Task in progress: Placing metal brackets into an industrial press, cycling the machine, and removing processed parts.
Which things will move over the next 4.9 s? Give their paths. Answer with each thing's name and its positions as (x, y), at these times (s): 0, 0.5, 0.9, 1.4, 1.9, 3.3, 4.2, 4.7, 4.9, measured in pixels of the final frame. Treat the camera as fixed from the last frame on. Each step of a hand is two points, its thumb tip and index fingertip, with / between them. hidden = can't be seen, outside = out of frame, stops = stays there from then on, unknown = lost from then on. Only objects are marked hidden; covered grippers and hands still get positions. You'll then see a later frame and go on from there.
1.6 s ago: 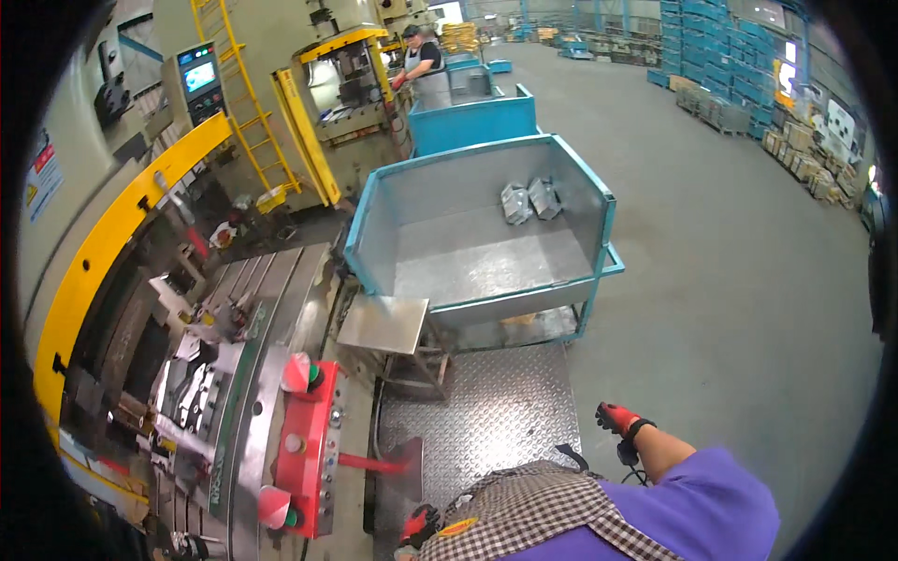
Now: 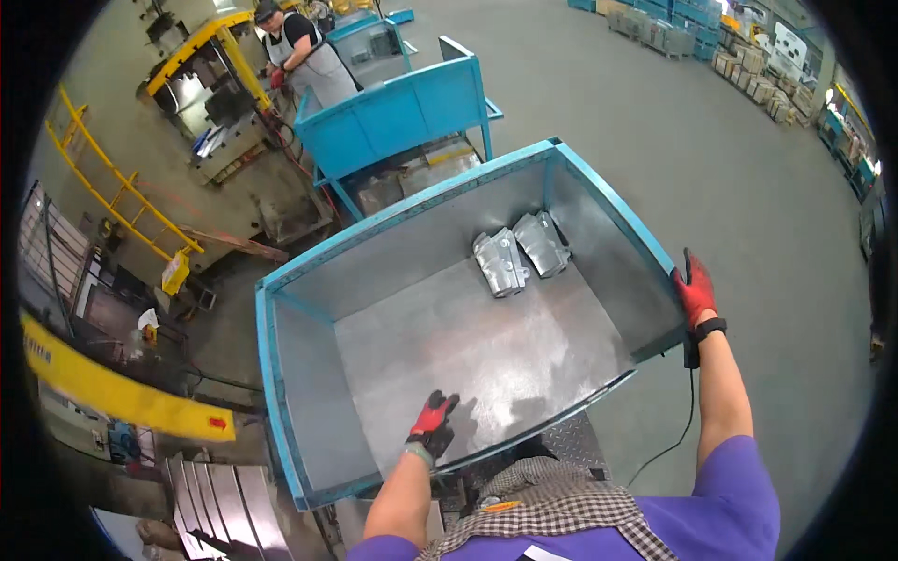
stack of stamped metal brackets: (500, 262) (500, 258) (498, 262) (505, 327) (522, 367) outside outside outside outside
left hand: (450, 413)/(446, 391) (507, 273)/(472, 274) (496, 284)/(466, 274) (497, 357)/(483, 342) (511, 390)/(494, 369) outside outside outside outside
right hand: (673, 276)/(687, 255) (663, 289)/(676, 254) (666, 293)/(676, 255) (605, 343)/(610, 324) (540, 356)/(526, 358) outside outside outside outside

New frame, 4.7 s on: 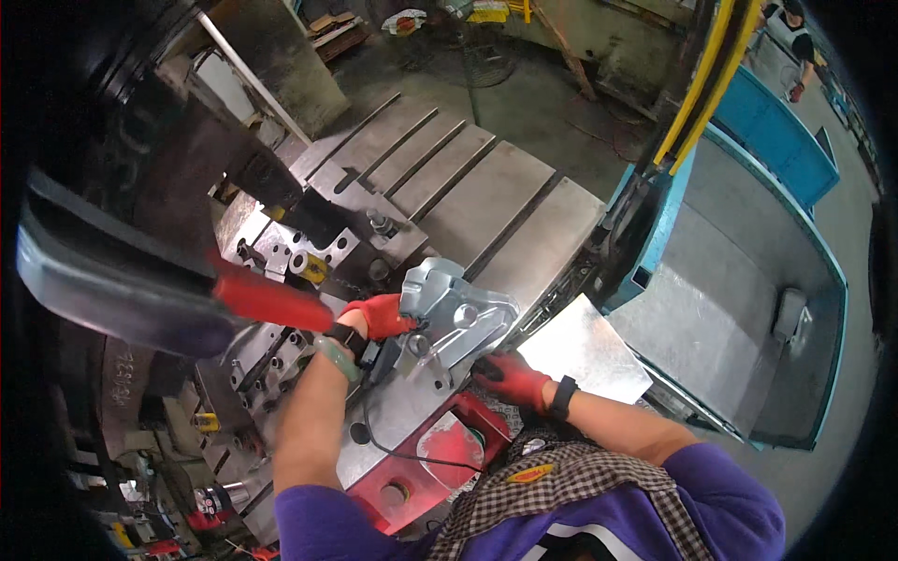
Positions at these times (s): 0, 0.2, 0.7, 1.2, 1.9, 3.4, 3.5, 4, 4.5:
stack of stamped metal brackets: (791, 316) (791, 316) (791, 316) (791, 316) (779, 316) (733, 399) (732, 401) (725, 406) (684, 364)
left hand: (420, 322)/(418, 308) (415, 313)/(417, 286) (645, 290)/(648, 264) (786, 335)/(770, 312) (770, 326)/(765, 308) (711, 397)/(726, 375) (710, 398)/(723, 377) (701, 402)/(712, 382) (650, 379)/(652, 343)
right hand: (480, 385)/(481, 360) (487, 383)/(486, 368) (697, 376)/(684, 377) (820, 404)/(834, 401) (811, 419)/(831, 410) (712, 419)/(709, 409) (709, 422)/(710, 411) (710, 428)/(698, 413) (691, 388)/(667, 391)

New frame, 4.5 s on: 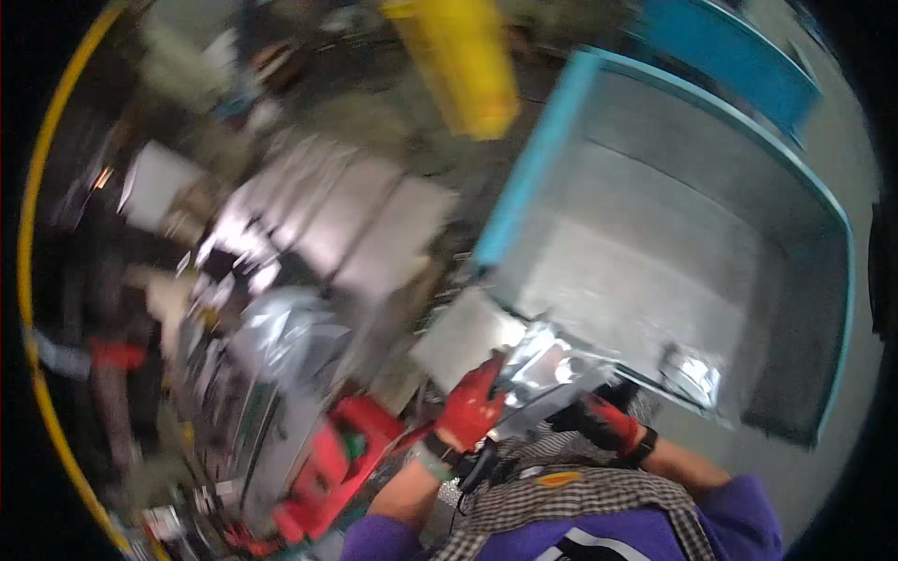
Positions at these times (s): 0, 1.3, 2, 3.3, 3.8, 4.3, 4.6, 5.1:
stack of stamped metal brackets: (547, 376) (280, 358) stops
red-handled metal pickup tongs: (87, 355) (87, 355) (65, 291) (276, 440) (217, 396) (214, 388) (296, 496) (363, 481)
red-handled metal pickup tongs: hidden hidden (133, 533) (140, 542) (236, 524) (274, 533) (324, 542) (338, 525)
stamped silver metal bracket: hidden hidden hidden (204, 419) (178, 392) (182, 390) stops
left hand: (506, 395)/(499, 354) (271, 381)/(247, 354) (250, 549)/(239, 529) (160, 541)/(155, 525) (264, 546)/(257, 532) (296, 551)/(291, 537) outside/(324, 546) (347, 544)/(336, 528)
right hand: (580, 397)/(554, 399) (297, 384)/(306, 372) (93, 304)/(95, 308) (292, 439)/(301, 440) (220, 389)/(228, 401) (216, 397)/(229, 381) (317, 505)/(314, 483) (391, 480)/(373, 460)

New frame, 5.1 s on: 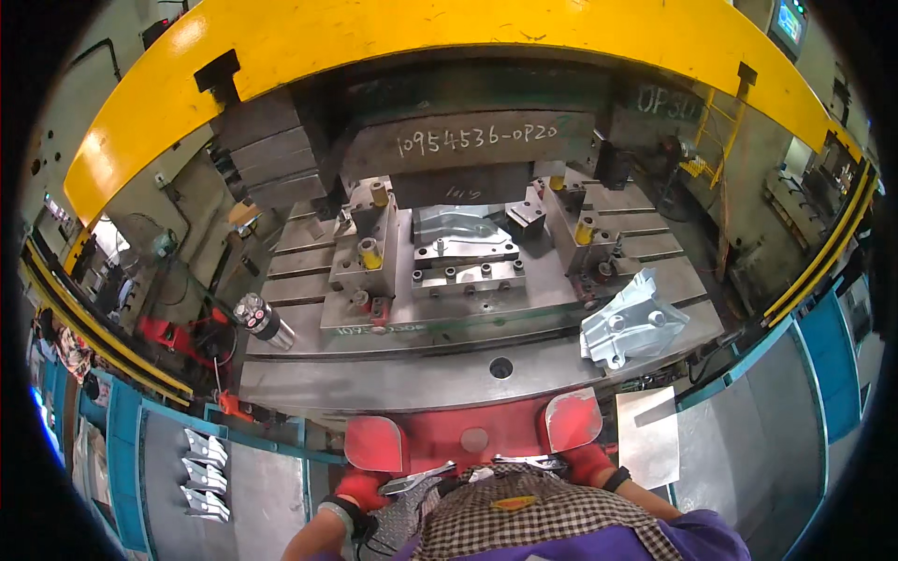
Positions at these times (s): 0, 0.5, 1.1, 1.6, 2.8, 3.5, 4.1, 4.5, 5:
red-handled metal pickup tongs: (530, 461) (527, 463) (542, 463) (603, 419) (483, 286) (533, 387) (544, 452) (538, 458) (540, 458)
red-handled metal pickup tongs: (418, 478) (416, 479) (435, 454) (455, 263) (428, 401) (414, 475) (425, 469) (420, 471) (424, 478)
stamped silver metal bracket: (462, 227) (462, 227) (459, 233) (458, 238) (441, 350) stops
stamped silver metal bracket: hidden hidden hidden (632, 320) (461, 235) (456, 234) stops
left hand: (392, 500)/(396, 477) (394, 499)/(396, 475) (408, 475)/(406, 458) (454, 271)/(467, 284) (426, 447)/(436, 441) (402, 507)/(402, 477) (403, 492)/(403, 466) (396, 494)/(395, 472) (405, 500)/(402, 475)
right hand: (556, 476)/(552, 451) (556, 470)/(551, 450) (569, 478)/(564, 455) (608, 447)/(600, 435) (491, 287)/(477, 299) (546, 407)/(537, 388) (567, 436)/(566, 415) (568, 466)/(564, 445) (569, 471)/(564, 442)

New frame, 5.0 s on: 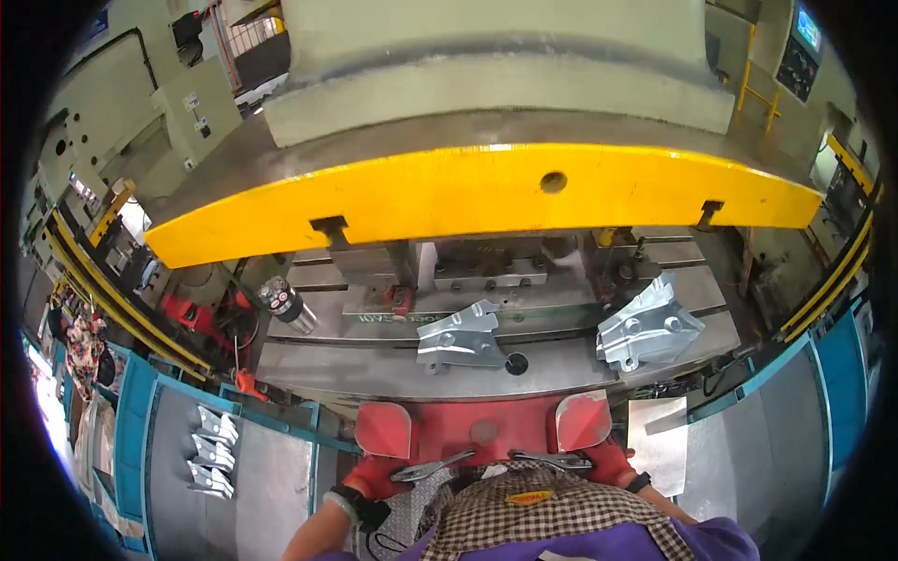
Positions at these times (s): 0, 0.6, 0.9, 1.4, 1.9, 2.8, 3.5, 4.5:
red-handled metal pickup tongs: (549, 459) (605, 423) (653, 398) (629, 370) (494, 269) (542, 476) hidden (579, 425)
red-handled metal pickup tongs: (432, 466) (473, 264) (478, 257) (438, 380) (429, 385) hidden hidden (475, 274)
stamped silver metal bracket: (481, 234) (479, 238) (490, 233) (460, 324) (452, 336) (472, 337) stops
stamped silver metal bracket: hidden (646, 327) (652, 330) (616, 310) (481, 230) (486, 235) stops
left hand: (411, 487)/(411, 461) (472, 281)/(479, 285) (478, 275)/(487, 286) (432, 413)/(449, 416) (417, 434)/(426, 425) (433, 439)/(435, 427) (422, 446)/(422, 421) (469, 296)/(479, 298)
right hand: (575, 473)/(573, 444) (618, 452)/(602, 448) (660, 425)/(647, 427) (641, 395)/(625, 401) (510, 274)/(494, 290) (560, 488)/(559, 461) (553, 466)/(549, 437) (593, 459)/(590, 446)

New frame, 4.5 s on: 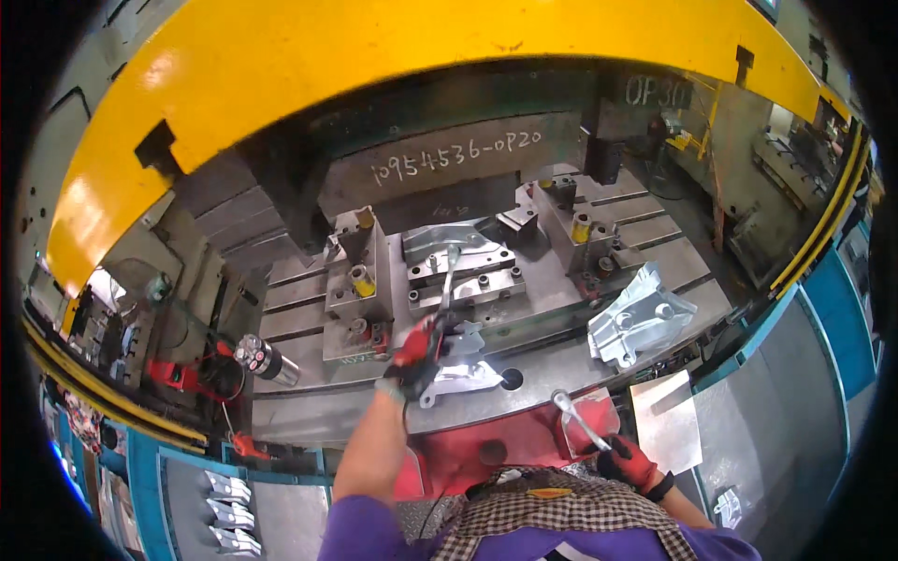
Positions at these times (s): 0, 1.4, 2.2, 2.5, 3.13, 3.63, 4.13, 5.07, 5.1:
red-handled metal pickup tongs: (585, 425) (483, 288) (552, 466) (559, 464) (556, 464) (558, 463) (616, 427) (554, 323) (545, 317)
red-handled metal pickup tongs: (445, 295) (428, 418) (431, 506) (439, 498) (438, 495) (467, 470) (443, 277) (424, 410) (419, 408)
stamped silver metal bracket: (450, 245) (440, 365) (443, 363) (443, 363) (443, 363) (443, 363) (443, 363) hidden hidden
stamped silver metal bracket: (640, 316) (455, 245) (446, 242) (446, 242) hidden hidden (449, 248) (440, 361) (442, 360)
stamped silver metal bracket: hidden hidden (635, 313) (635, 313) (635, 313) (635, 313) (635, 313) (524, 263) (511, 261)
left hand: (443, 321)/(454, 319) (432, 460)/(448, 452) (421, 534)/(415, 515) (422, 526)/(417, 500) (418, 520)/(417, 494) (439, 503)/(440, 481) (446, 302)/(447, 294) (427, 452)/(436, 441) (428, 452)/(432, 437)
right hand: (607, 455)/(600, 442) (506, 297)/(493, 311) (590, 479)/(575, 461) (590, 479)/(581, 454) (587, 469)/(578, 447) (589, 477)/(583, 450) (624, 460)/(621, 445) (580, 343)/(570, 355) (567, 332)/(557, 345)

